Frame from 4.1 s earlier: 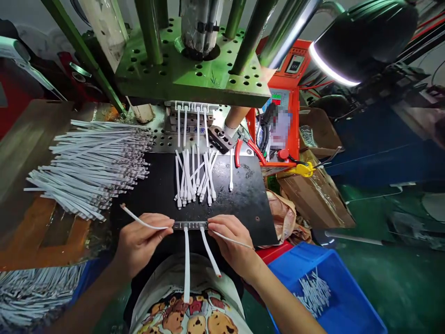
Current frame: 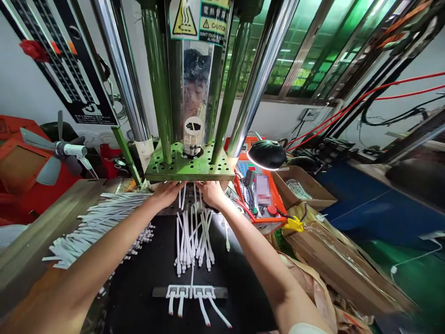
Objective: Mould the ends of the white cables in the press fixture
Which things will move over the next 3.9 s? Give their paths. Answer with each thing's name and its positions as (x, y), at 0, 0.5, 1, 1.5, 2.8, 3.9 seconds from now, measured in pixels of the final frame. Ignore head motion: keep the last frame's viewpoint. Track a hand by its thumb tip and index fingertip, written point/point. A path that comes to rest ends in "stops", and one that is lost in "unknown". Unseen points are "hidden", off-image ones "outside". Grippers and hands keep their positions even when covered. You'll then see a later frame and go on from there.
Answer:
white plastic runner: (191, 286) (191, 286) (191, 286) (191, 286) (287, 267) hidden
left hand: (174, 192)/(186, 182) outside/(137, 305) unknown
right hand: (201, 189)/(194, 184) (267, 319)/(245, 289) (270, 318)/(243, 286) (252, 324)/(240, 290) (298, 281)/(294, 270) (147, 227)/(147, 228)

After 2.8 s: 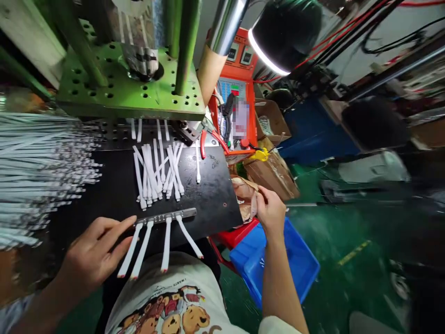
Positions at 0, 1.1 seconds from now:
left hand: (127, 239)/(137, 218) (43, 183)/(54, 184)
right hand: (256, 193)/(254, 186) (85, 164)/(88, 165)

